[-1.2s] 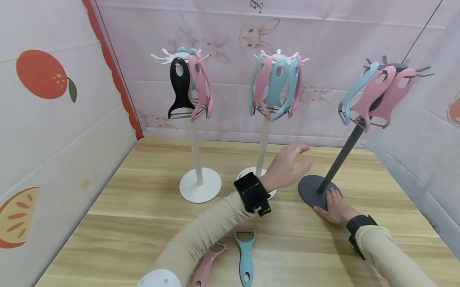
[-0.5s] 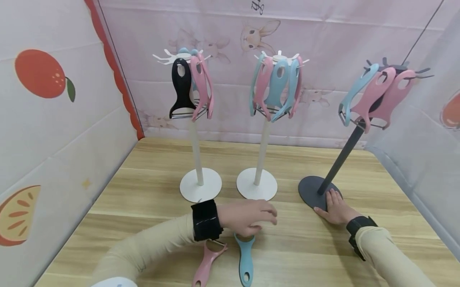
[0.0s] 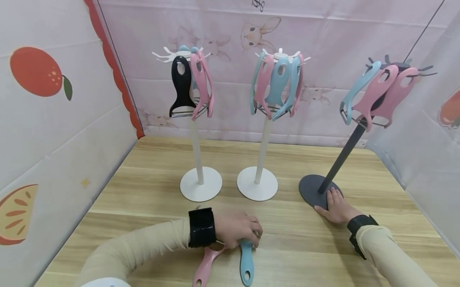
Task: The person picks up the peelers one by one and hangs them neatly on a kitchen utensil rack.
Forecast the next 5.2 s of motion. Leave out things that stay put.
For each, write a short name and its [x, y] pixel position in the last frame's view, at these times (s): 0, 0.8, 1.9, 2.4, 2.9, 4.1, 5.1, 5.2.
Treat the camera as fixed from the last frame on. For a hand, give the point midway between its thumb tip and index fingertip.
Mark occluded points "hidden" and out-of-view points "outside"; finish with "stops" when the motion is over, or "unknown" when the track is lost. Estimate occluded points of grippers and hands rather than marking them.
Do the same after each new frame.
light blue peeler: [247, 257] [285, 214] [330, 88] [347, 77] [354, 89] stops
pink peeler: [207, 262] [207, 262] [207, 262] [207, 262] [207, 262] [207, 262] [207, 262] [227, 256]
left hand: [243, 243] [280, 209] [322, 99] [337, 87] [335, 93] [303, 198] [299, 200] unknown
right hand: [318, 199] [318, 199] [317, 199] [317, 199] [318, 199] [319, 212] [238, 268] [243, 267]

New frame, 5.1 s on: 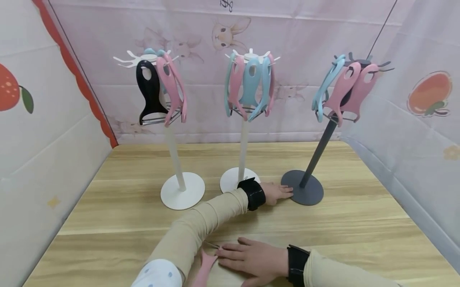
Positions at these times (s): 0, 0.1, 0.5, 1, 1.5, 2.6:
pink peeler: [205, 267] [211, 265] [234, 258] [246, 255] [269, 246] hidden
right hand: [225, 274] [230, 272] [245, 262] [247, 254] [268, 243] unknown

